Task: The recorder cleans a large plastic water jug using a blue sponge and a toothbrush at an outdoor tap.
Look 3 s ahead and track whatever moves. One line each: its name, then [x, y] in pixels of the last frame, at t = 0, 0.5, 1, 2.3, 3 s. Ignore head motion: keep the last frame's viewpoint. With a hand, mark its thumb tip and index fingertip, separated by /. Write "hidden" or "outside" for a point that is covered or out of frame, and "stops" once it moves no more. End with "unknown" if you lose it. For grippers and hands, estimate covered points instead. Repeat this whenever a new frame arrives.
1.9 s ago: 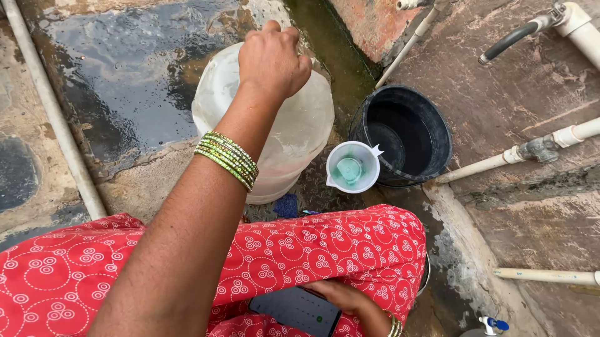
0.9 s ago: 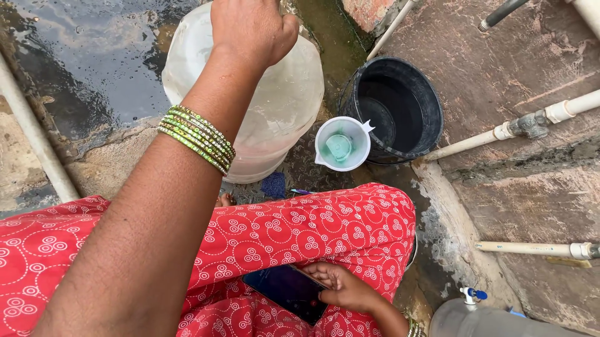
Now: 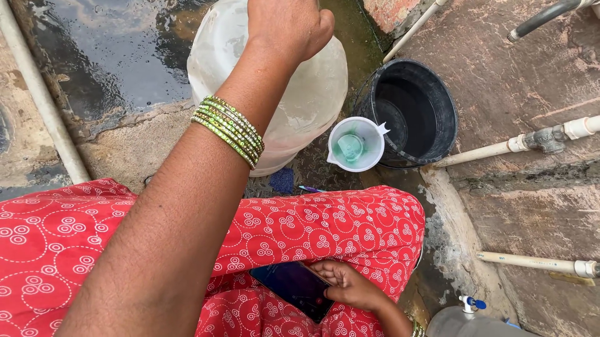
left hand: [319, 11]/[305, 10] [316, 12]/[305, 12] [315, 12]/[304, 7] [321, 11]/[309, 3] [320, 16]/outside
right hand: [328, 295]/[308, 270] [323, 301]/[307, 271] [321, 305]/[306, 272] [320, 305]/[306, 272] [317, 302]/[304, 264]

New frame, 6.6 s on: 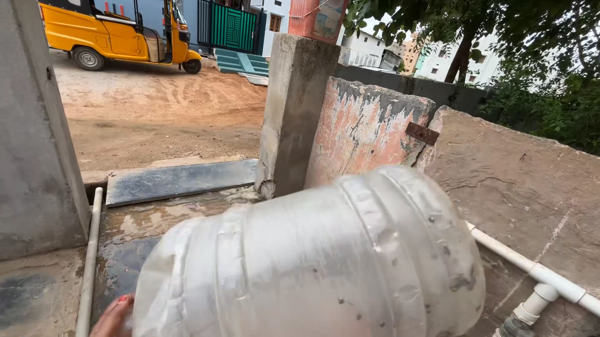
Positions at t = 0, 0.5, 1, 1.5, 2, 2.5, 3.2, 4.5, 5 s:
large clear plastic water jug: [314, 267] [276, 260] [273, 321] [218, 291] [186, 335] [226, 336] [263, 321] [249, 318] [207, 323]
left hand: [126, 292]/[140, 291] [112, 304]/[123, 304] outside [116, 290]/[108, 289] [201, 296]/[202, 297] [247, 302]/[244, 302] [302, 277]/[303, 267] [256, 275]/[257, 268] unknown

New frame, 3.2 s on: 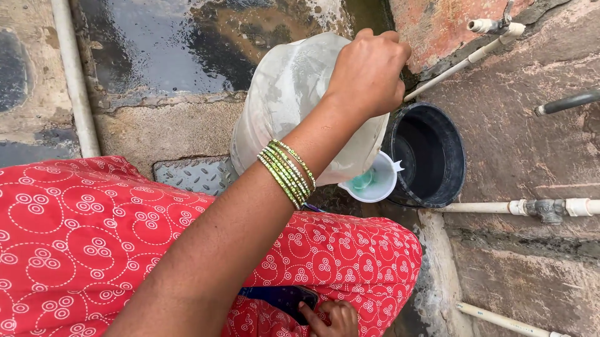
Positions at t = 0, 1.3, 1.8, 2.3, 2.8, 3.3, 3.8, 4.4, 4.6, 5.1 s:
large clear plastic water jug: [307, 114] [306, 108] [233, 89] [178, 75] [183, 67] [183, 61] [181, 61] [178, 65] [176, 63] [167, 67]
black smartphone: [281, 301] [314, 309] hidden hidden hidden hidden hidden hidden hidden hidden
blue scrub sponge: [287, 189] [287, 189] [287, 189] [287, 189] [287, 189] [279, 183] [279, 184] [289, 167] [297, 141] [152, 29]
left hand: [386, 78]/[394, 64] [335, 45]/[339, 33] unknown
right hand: [316, 319]/[304, 304] [446, 315]/[452, 306] [427, 245]/[426, 238] [272, 187]/[274, 182] [285, 193]/[291, 179] [288, 190]/[291, 187] [285, 190]/[291, 185] [298, 168]/[301, 160] [302, 149]/[305, 142] [230, 116]/[237, 80]

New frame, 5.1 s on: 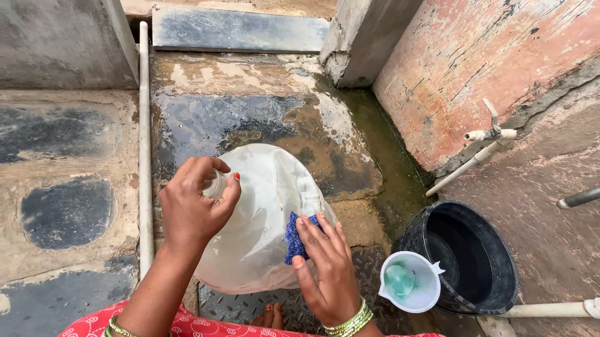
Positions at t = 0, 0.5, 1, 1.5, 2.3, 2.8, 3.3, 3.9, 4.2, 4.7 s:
large clear plastic water jug: [261, 220] [260, 229] [264, 241] [268, 244] [278, 249] [264, 256] [271, 240] [267, 245] [272, 235] [260, 235]
blue scrub sponge: [299, 237] [300, 208] [298, 179] [296, 212] [272, 274] [263, 167] [288, 221] [317, 208] [321, 204] [322, 218]
left hand: [231, 175]/[223, 171] [220, 181]/[214, 180] [233, 195]/[230, 191] [236, 201]/[234, 196] [263, 212]/[259, 209] [267, 201]/[262, 192] [238, 187]/[234, 183] [241, 194]/[240, 188] [234, 181]/[231, 175] [212, 181]/[215, 176]
right hand: [306, 251]/[307, 219] [288, 219]/[293, 198] [292, 195]/[289, 167] [268, 235]/[298, 191] [264, 294]/[270, 250] [267, 180]/[260, 160] [281, 237]/[289, 200] [296, 219]/[311, 186] [327, 214]/[323, 194] [316, 236]/[318, 208]

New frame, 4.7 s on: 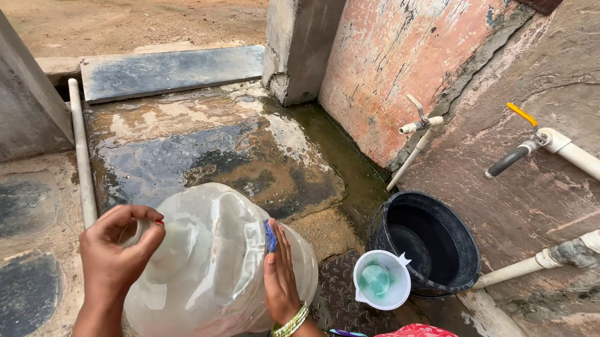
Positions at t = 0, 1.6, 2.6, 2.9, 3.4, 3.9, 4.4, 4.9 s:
large clear plastic water jug: [217, 267] [212, 255] [218, 268] [211, 264] [218, 262] [238, 265] [232, 266] [231, 268]
blue scrub sponge: [271, 236] [293, 241] [293, 253] [317, 256] [298, 243] [282, 249] [264, 207] [246, 240]
left hand: [157, 225]/[159, 219] [132, 220]/[129, 219] [135, 223]/[128, 226] [119, 216]/[115, 219] [131, 218]/[127, 218] [159, 212]/[157, 216] [156, 217]/[153, 222] [164, 219]/[162, 223]
right hand: [275, 253]/[276, 224] [300, 259]/[299, 228] [312, 274]/[310, 270] [309, 255]/[319, 251] [298, 257]/[302, 235] [276, 293]/[284, 247] [288, 204]/[259, 195] [252, 280]/[254, 219]

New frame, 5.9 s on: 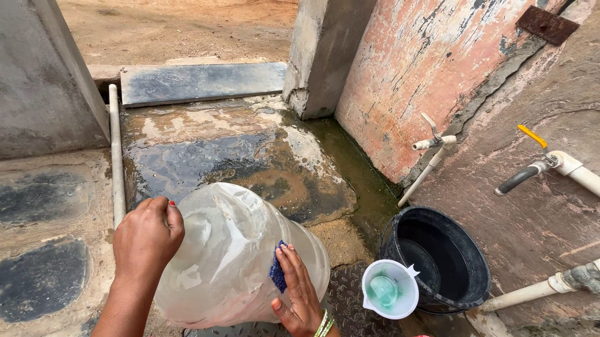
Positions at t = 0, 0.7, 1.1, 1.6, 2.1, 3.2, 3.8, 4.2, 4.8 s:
large clear plastic water jug: [239, 257] [239, 252] [250, 256] [242, 256] [235, 254] [232, 255] [211, 254] [215, 255] [222, 256]
blue scrub sponge: [278, 268] [265, 268] [239, 241] [231, 294] [301, 246] [330, 272] [322, 259] [318, 269] [295, 244]
left hand: [169, 206]/[169, 212] [168, 202]/[166, 206] [197, 213]/[193, 212] [176, 211]/[173, 212] [160, 210]/[161, 211] [148, 204]/[147, 208] [113, 203]/[117, 208] unknown
right hand: [273, 298]/[277, 251] [253, 313]/[256, 268] [209, 297]/[222, 231] [213, 333]/[212, 288] [294, 266]/[305, 237] [332, 265]/[327, 266] [330, 263]/[325, 252] [332, 262]/[317, 254] [288, 281]/[296, 240]

